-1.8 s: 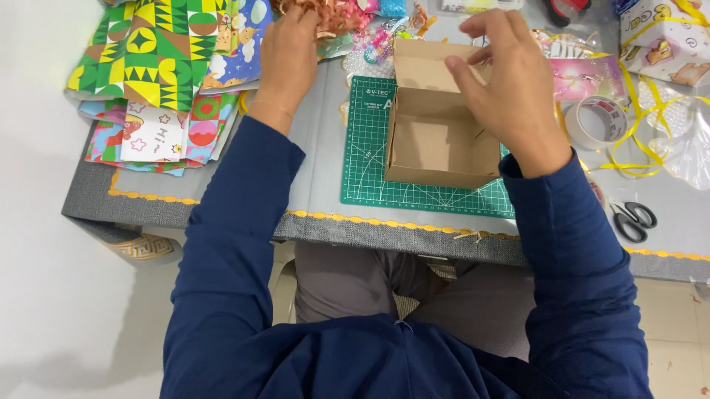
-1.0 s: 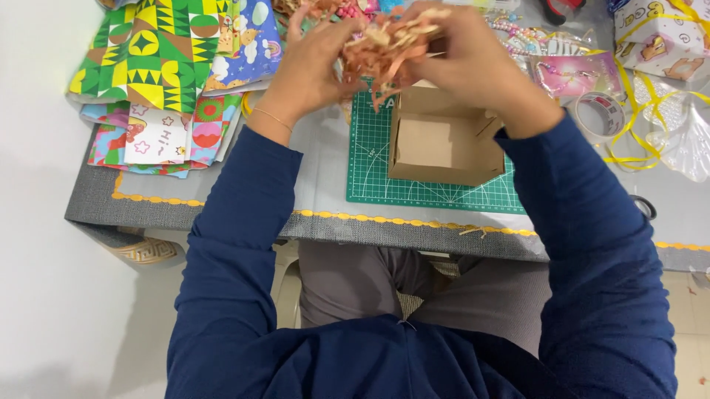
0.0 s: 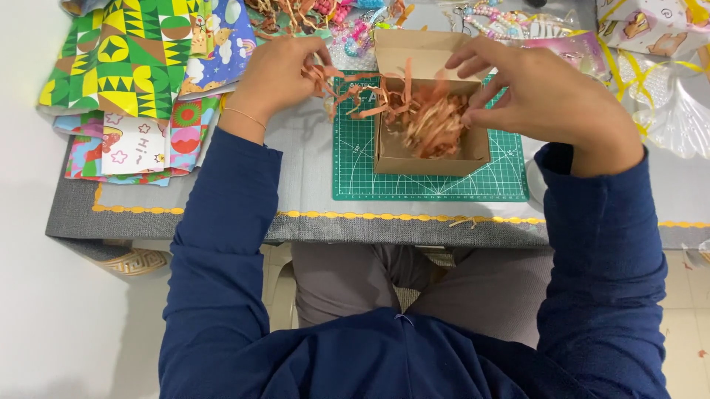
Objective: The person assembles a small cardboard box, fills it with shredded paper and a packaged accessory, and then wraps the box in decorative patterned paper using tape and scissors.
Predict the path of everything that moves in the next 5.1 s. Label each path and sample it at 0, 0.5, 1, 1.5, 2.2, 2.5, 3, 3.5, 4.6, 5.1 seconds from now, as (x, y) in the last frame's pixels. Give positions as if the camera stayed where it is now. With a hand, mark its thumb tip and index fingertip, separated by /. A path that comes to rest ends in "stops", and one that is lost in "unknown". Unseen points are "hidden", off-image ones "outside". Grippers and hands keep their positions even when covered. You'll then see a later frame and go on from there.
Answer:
handful of brown shredded paper: (427, 120) (419, 125) (419, 108) (407, 119) (391, 122) (394, 126) (398, 125) (390, 127) (372, 160) (372, 160)
pile of brown shredded paper: (288, 16) (288, 16) (288, 16) (288, 16) (285, 15) (280, 19) (255, 40) stops
left hand: (304, 74)/(326, 71) (352, 117)/(346, 122) (362, 86)/(359, 44) (299, 96)/(309, 62) (262, 59)/(286, 30) (278, 51)/(287, 38) (277, 84)/(272, 93) (269, 97)/(264, 103) (324, 197)/(298, 159) (323, 230)/(322, 231)
right hand: (475, 119)/(457, 75) (419, 107)/(416, 88) (423, 82)/(405, 75) (435, 130)/(419, 116) (421, 138)/(429, 150) (412, 114)/(397, 120) (416, 102)/(397, 108) (408, 101)/(396, 102) unknown

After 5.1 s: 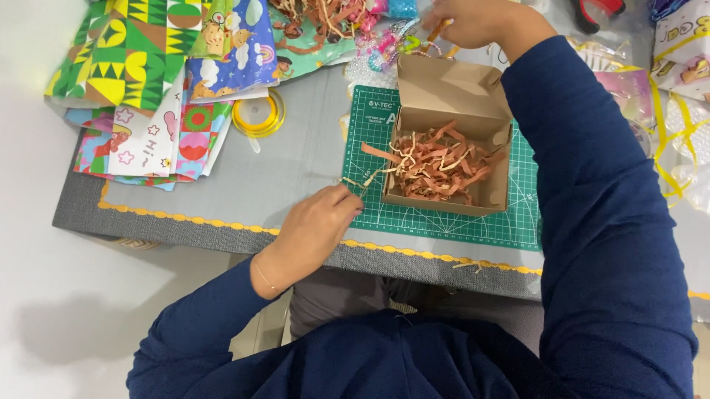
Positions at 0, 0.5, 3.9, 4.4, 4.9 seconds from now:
handful of brown shredded paper: (440, 164) (440, 164) (440, 164) (440, 164) (486, 160)
pile of brown shredded paper: (316, 17) (316, 17) outside (364, 17) (364, 17)
left hand: (356, 211)/(354, 212) (394, 188)/(405, 180) outside unknown
right hand: (447, 23)/(427, 24) (541, 44)/(506, 54) unknown

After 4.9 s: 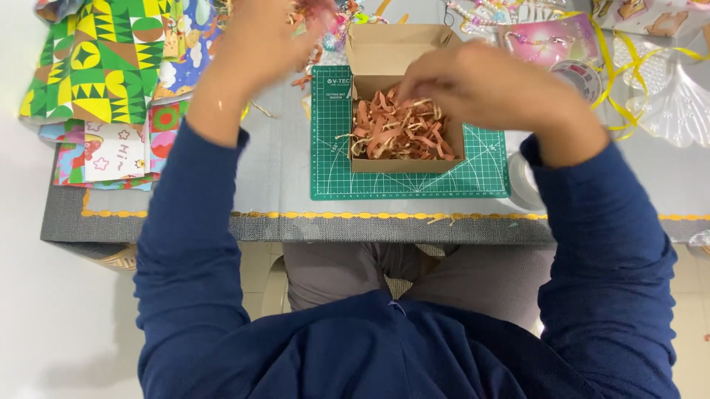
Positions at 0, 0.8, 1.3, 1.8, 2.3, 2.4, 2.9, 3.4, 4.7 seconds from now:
handful of brown shredded paper: (399, 130) (398, 133) (399, 112) (393, 113) (390, 121) (391, 115) (406, 117) stops
pink packaged accessory: (549, 41) (549, 41) (549, 41) (549, 41) (549, 41) (549, 41) (549, 41) (549, 41) (541, 19)
left hand: (321, 16)/(328, 13) (383, 133)/(380, 139) (382, 130)/(358, 136) (373, 100)/(364, 112) (377, 105)/(377, 119) (374, 104)/(375, 118) (371, 97)/(388, 112) (377, 99)/(391, 89) (392, 56)/(401, 56)
right hand: (422, 91)/(403, 101) (398, 133)/(399, 121) (412, 129)/(438, 142) (395, 144)/(441, 145) (415, 144)/(411, 140) (422, 137)/(414, 155) (599, 6)/(603, 2) (573, 39)/(610, 25) outside

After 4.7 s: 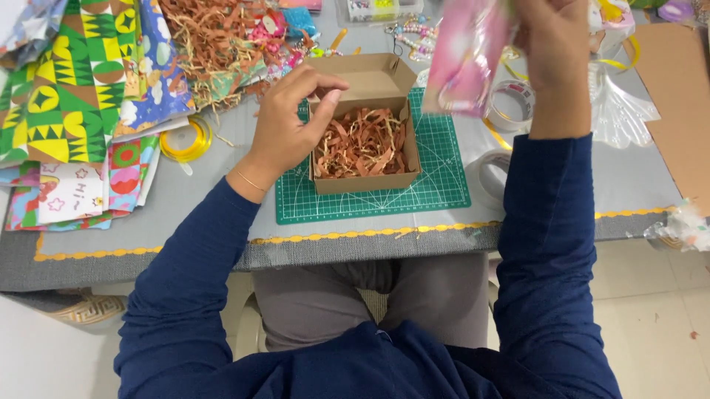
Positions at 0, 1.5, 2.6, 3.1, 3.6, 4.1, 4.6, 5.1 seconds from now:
brown cardboard box: (364, 131) (364, 131) (354, 160) (365, 177) (362, 163) (363, 167) (370, 189) (360, 190)
pink packaged accessory: (466, 55) (362, 153) (355, 176) (355, 176) (355, 176) (355, 176) hidden hidden
left hand: (337, 92)/(346, 92) (343, 148)/(306, 112) (327, 208)/(314, 212) (297, 150)/(291, 135) (307, 118)/(295, 111) (302, 156)/(302, 133) (305, 223)/(321, 195) (314, 231)/(320, 210)
right hand: outside (390, 142)/(388, 133) (391, 228)/(392, 218) (434, 150)/(433, 155) (418, 127)/(429, 104) (421, 147)/(420, 125) (435, 209)/(427, 186) (414, 222)/(410, 206)

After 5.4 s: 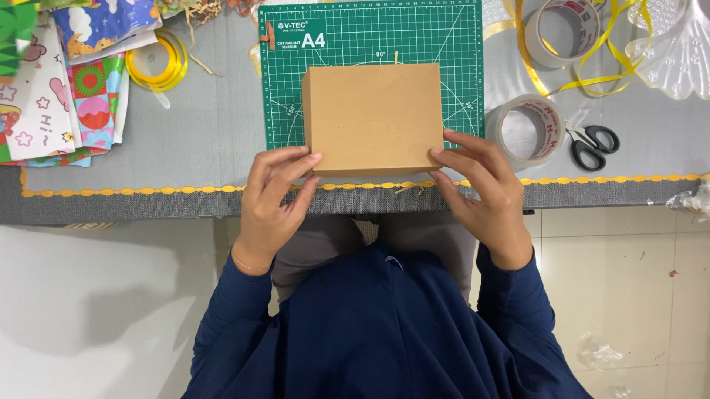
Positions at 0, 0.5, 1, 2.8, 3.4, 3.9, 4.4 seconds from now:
brown cardboard box: (374, 120) (372, 115) (375, 84) outside outside (483, 16) (483, 16)
green and yellow patterned wrapping paper: (16, 33) hidden hidden hidden hidden (127, 165) (177, 126)
left hand: (315, 173)/(319, 154) (324, 171)/(321, 159) (321, 143)/(318, 127) unknown
right hand: (435, 167)/(432, 154) (425, 159)/(425, 145) (439, 139)/(458, 109) outside outside (270, 211)/(227, 173) (277, 218)/(214, 178)

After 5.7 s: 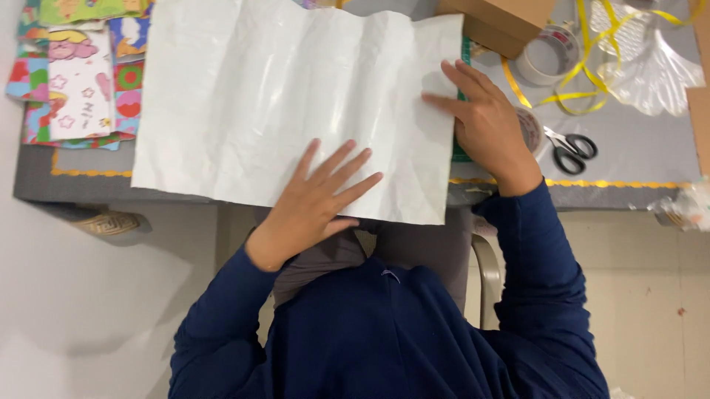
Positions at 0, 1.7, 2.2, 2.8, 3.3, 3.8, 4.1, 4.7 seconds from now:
brown cardboard box: (499, 22) hidden (406, 73) (408, 67) (394, 68) (387, 86) (386, 85) (395, 84)
left hand: (355, 225)/(384, 174) (427, 207)/(439, 151) (420, 202)/(429, 154) (326, 187)/(356, 180) (300, 192)/(342, 183) (313, 186)/(333, 180) (331, 199)/(334, 181) (387, 217)/(392, 211)

